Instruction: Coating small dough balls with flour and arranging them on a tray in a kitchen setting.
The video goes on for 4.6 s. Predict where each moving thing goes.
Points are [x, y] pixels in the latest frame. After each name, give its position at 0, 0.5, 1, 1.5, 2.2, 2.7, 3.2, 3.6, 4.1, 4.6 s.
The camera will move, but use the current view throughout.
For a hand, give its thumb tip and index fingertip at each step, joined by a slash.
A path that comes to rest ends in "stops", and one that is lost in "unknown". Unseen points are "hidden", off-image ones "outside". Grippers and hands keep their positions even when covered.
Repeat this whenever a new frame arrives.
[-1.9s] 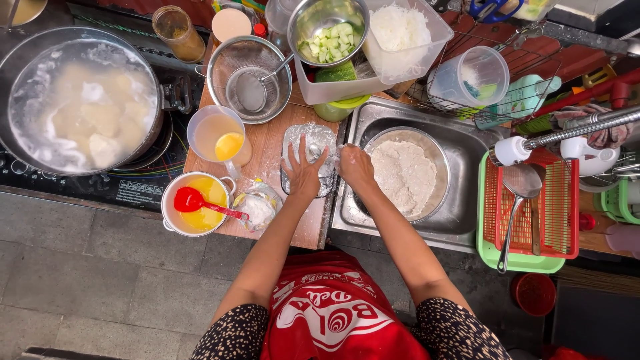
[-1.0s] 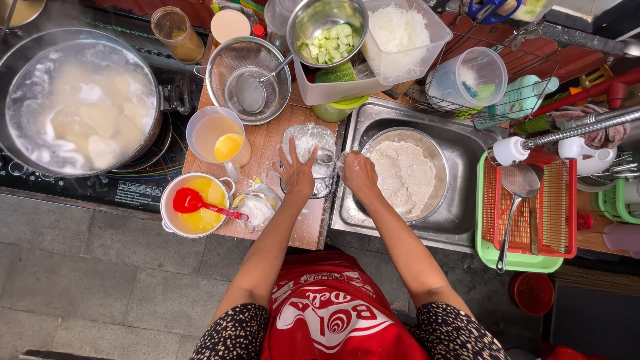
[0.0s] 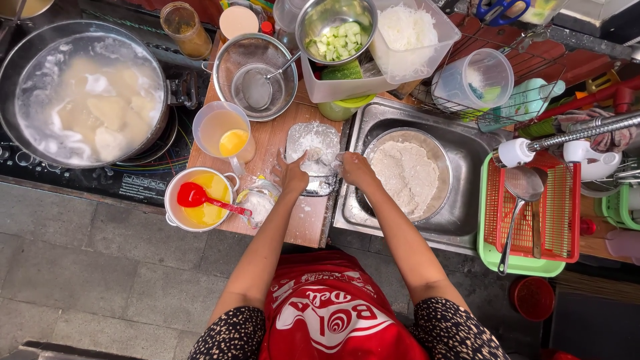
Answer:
small metal spoon: [320, 157] [328, 166] [327, 152] [326, 162] [329, 157] [330, 149] [324, 150] [339, 147] [389, 178] [378, 188]
left hand: [298, 173]/[306, 153] [314, 182]/[323, 150] [304, 179]/[315, 154] [306, 171]/[315, 153] [302, 171]/[310, 158] [293, 166]/[296, 149] [296, 168]/[309, 146] [293, 171]/[303, 149] stops
right hand: [342, 167]/[344, 166] [342, 165]/[344, 170] [346, 167]/[342, 165] [344, 174]/[348, 173] [348, 163]/[351, 163] [350, 159]/[352, 156] [344, 163]/[347, 162] [356, 164]/[361, 159] [402, 186]/[405, 187] [386, 190]/[388, 186]

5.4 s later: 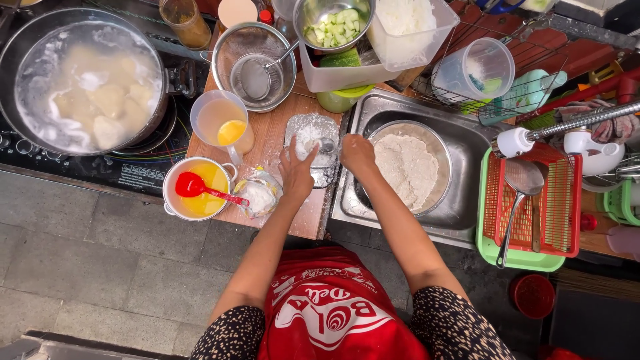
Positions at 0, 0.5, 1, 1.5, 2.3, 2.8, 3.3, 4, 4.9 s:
small metal spoon: [328, 146] [323, 148] [325, 154] [333, 150] [328, 142] [382, 157] [384, 194] stops
left hand: [303, 173]/[318, 148] [303, 166]/[316, 150] [304, 166]/[315, 145] [300, 166]/[308, 147] [300, 169]/[320, 152] [292, 163]/[299, 144] [283, 156]/[292, 140] [258, 157]/[264, 143] [253, 153]/[261, 136]
right hand: [345, 158]/[348, 157] [342, 158]/[344, 158] [345, 162]/[349, 160] [351, 156]/[354, 156] [348, 150]/[349, 151] [393, 173]/[396, 166] [392, 199]/[393, 194] [268, 198]/[270, 200] [282, 184]/[279, 174]

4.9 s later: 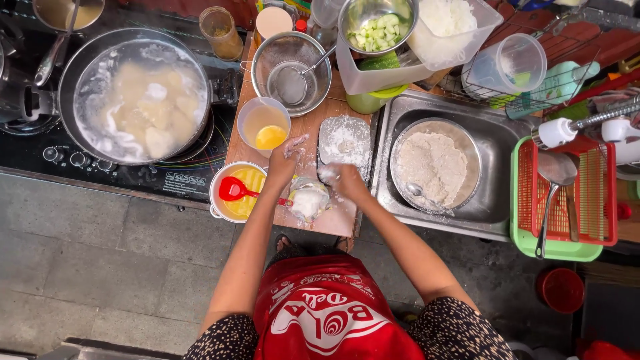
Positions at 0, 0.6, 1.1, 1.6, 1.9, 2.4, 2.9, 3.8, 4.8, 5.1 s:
floured dough ball: [345, 147] [345, 147] [343, 146] [352, 149] [391, 148] [436, 151] [449, 151] [447, 158] [442, 164] [436, 168]
left hand: [299, 152]/[305, 136] [310, 155]/[315, 141] [314, 154]/[322, 139] [316, 155]/[323, 140] [324, 153]/[330, 139] [356, 151]/[365, 138] [366, 156]/[375, 141] [382, 163]/[391, 150] stops
right hand: [326, 182]/[322, 173] [348, 157]/[347, 150] [346, 159]/[341, 145] [352, 160]/[358, 144] [402, 137]/[389, 135] [450, 144]/[439, 137] [469, 141]/[453, 138] [469, 146]/[450, 141] [455, 150]/[445, 153] [455, 153]/[439, 155]

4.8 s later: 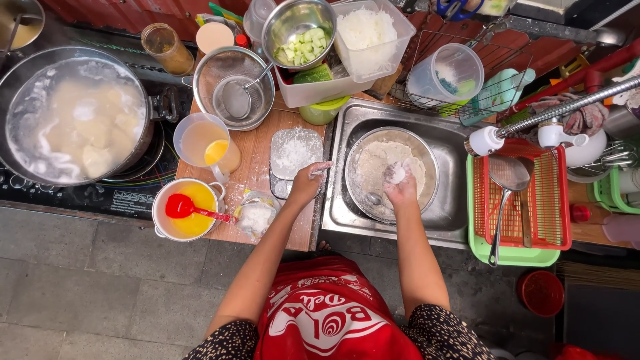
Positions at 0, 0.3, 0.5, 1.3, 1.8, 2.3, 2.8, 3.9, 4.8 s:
floured dough ball: [395, 174] [389, 178] [384, 177] [362, 174] [351, 173] [334, 177] [270, 160] [251, 163] [325, 170]
left hand: [321, 177]/[332, 164] [323, 178]/[332, 165] [326, 174]/[337, 160] [366, 159]/[374, 156] [355, 150]/[374, 155] [335, 152]/[351, 150] [268, 138]/[275, 131] [240, 148]/[253, 141] [322, 153]/[337, 148]
right hand: [407, 160]/[397, 162] [406, 162]/[390, 165] [397, 162]/[383, 167] [394, 160]/[397, 151] [348, 164]/[347, 143] [388, 159]/[396, 145] [283, 207]/[281, 199] [262, 211]/[257, 216] [350, 180]/[349, 162]

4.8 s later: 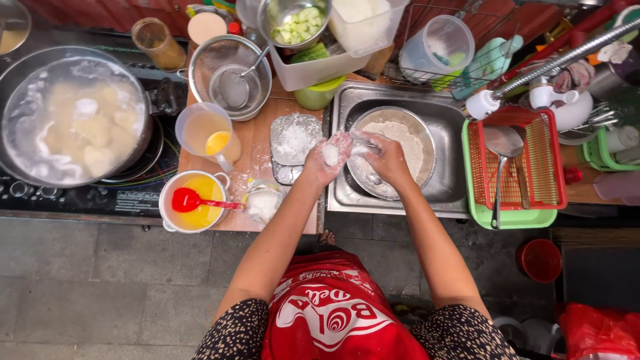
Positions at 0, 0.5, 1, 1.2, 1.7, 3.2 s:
floured dough ball: [330, 154] [357, 153] [363, 151] [365, 150] [366, 149] [367, 144]
left hand: [326, 138]/[340, 132] [348, 144]/[359, 143] [356, 138]/[365, 143] [356, 138]/[369, 143] [357, 136]/[369, 141] [354, 132]/[365, 137]
right hand: [360, 157]/[358, 140] [373, 159]/[365, 147] [369, 156]/[366, 146] [375, 155]/[366, 141] [373, 158]/[366, 141] [370, 152]/[368, 137]

